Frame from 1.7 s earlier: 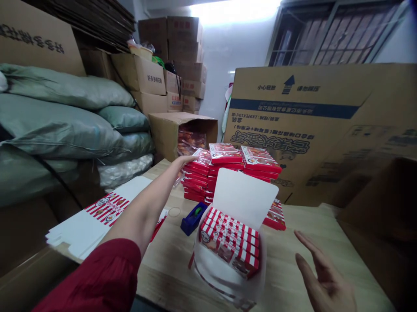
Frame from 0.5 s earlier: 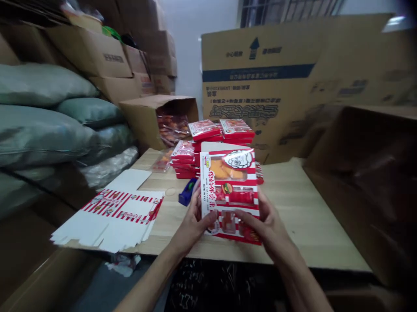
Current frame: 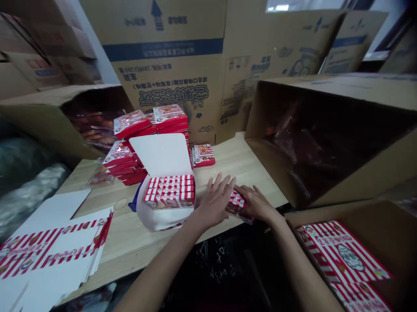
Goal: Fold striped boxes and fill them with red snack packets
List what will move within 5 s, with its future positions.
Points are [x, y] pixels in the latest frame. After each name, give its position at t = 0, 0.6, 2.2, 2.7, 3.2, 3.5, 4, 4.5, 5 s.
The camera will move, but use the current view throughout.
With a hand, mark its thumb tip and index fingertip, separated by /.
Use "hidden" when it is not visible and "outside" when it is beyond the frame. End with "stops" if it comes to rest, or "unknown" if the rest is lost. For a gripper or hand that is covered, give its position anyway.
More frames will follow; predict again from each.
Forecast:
red and white striped box: [167, 192] [167, 192] [167, 192] [165, 206] [163, 203] [168, 207] [172, 204] [167, 206] [169, 211]
bunch of red snack packets: [235, 200] [238, 199] [173, 188] [167, 196] [166, 202] [175, 213] [176, 214] [172, 219] [172, 219]
red snack packet: [203, 153] [203, 153] [203, 153] [203, 153] [203, 153] [203, 153] [203, 153] [203, 153] [220, 153]
left hand: [227, 214]/[236, 179] [233, 213]/[243, 184] [153, 186]/[162, 159] [151, 204]/[164, 187] [162, 215]/[174, 195] [179, 227]/[184, 198] [175, 226]/[172, 203] [148, 217]/[143, 194] [141, 202]/[135, 181]
right hand: [242, 209]/[230, 185] [245, 212]/[265, 195] [192, 208]/[194, 188] [189, 206]/[197, 181] [186, 204]/[191, 180] [195, 207]/[195, 184] [179, 223]/[175, 206] [210, 154]/[211, 155] [236, 156]/[239, 158]

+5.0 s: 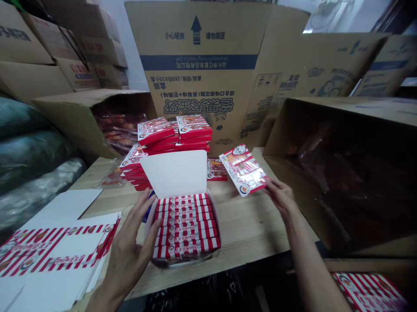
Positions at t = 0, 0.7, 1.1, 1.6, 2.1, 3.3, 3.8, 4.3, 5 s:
bunch of red snack packets: [185, 238] [185, 238] [184, 242] [183, 243] [183, 244] [181, 248] [182, 256] stops
red snack packet: [244, 170] [129, 194] [162, 197] [181, 200] [183, 199] [179, 217] [180, 219] [183, 222] [184, 227]
left hand: [159, 221]/[157, 196] [114, 206]/[119, 190] [148, 208]/[149, 197] [172, 204]/[174, 198] [170, 202]/[169, 200] [175, 214]/[184, 213] [198, 240]/[200, 202] [185, 239]/[178, 206] [191, 240]/[187, 211]
right hand: [263, 176]/[264, 178] [198, 223]/[193, 227] [195, 230]/[192, 233] [196, 237]/[191, 234] [197, 238]/[191, 233] [204, 250]/[191, 243] [211, 227]/[201, 221] [186, 221]/[181, 209] [180, 230]/[183, 208]

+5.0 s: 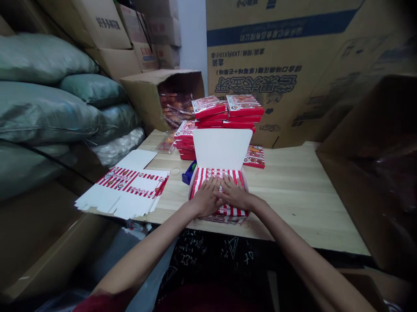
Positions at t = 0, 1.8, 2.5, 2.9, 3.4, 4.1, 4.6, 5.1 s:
left hand: [224, 201]/[223, 180] [205, 168]/[204, 167] unknown
right hand: [217, 191]/[219, 177] [200, 173]/[194, 168] [201, 175]/[196, 173] [199, 177]/[196, 171] [202, 180]/[196, 174] [239, 185]/[235, 174] [243, 196]/[238, 185] [243, 224]/[245, 206]

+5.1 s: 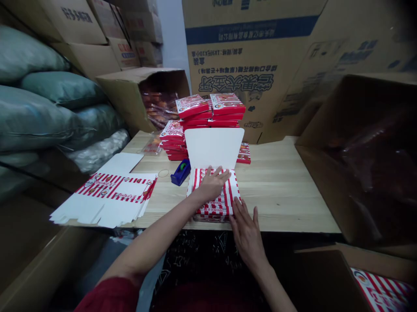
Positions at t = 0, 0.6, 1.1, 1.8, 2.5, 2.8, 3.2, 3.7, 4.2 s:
red and white striped box: [214, 192] [214, 197] [216, 202] [216, 202] [234, 205] [229, 198] [214, 199] [213, 201] [212, 204]
left hand: [219, 184]/[232, 176] [198, 170]/[201, 167] [192, 179]/[199, 177] [202, 172]/[201, 179] [191, 222]/[197, 216] [196, 184]/[201, 186] [188, 180]/[183, 169] [193, 179]/[197, 164] [204, 185]/[210, 166]
right hand: [232, 220]/[232, 202] [231, 176]/[228, 169] [233, 176]/[228, 180] [222, 174]/[225, 166] [273, 231]/[261, 205] [258, 197]/[247, 186] [235, 177]/[239, 167] [239, 185]/[238, 167] [232, 182]/[226, 166]

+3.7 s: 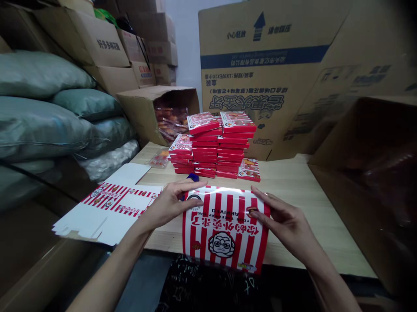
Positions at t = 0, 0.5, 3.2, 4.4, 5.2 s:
red and white striped box: [225, 229] [224, 233] [234, 245] [220, 236] [218, 232]
left hand: [203, 202]/[207, 184] [215, 209]/[221, 187] [198, 257]/[199, 230] [199, 202]/[199, 200] [200, 203]/[197, 200]
right hand: [254, 212]/[251, 190] [246, 208]/[239, 189] [265, 255]/[253, 231] [242, 207]/[245, 204] [241, 203]/[241, 204]

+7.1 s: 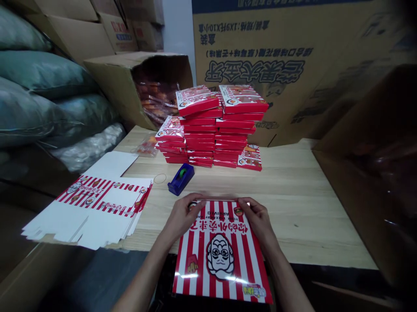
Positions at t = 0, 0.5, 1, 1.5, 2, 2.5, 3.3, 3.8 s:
red and white striped box: [220, 247] [219, 245] [216, 245] [211, 231] stops
left hand: [203, 201]/[205, 200] [207, 199]/[205, 202] [197, 203]/[197, 197] [197, 189]/[195, 189] [168, 175]/[169, 176] [174, 177]/[173, 176] [190, 184]/[191, 179] [219, 184]/[233, 179]
right hand: [239, 200]/[237, 198] [239, 200]/[235, 204] [226, 208]/[220, 202] [224, 198]/[218, 195] [220, 199]/[218, 196] [220, 199]/[218, 195] [221, 200]/[220, 193] [222, 200]/[217, 196]

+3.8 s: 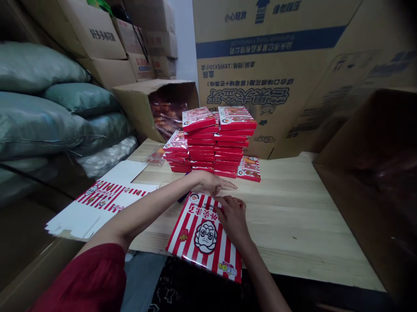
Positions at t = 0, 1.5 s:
red and white striped box: [207, 235] [209, 250]
left hand: [216, 190]/[229, 187] [205, 209]/[199, 218]
right hand: [218, 205]/[214, 201] [255, 306]/[247, 280]

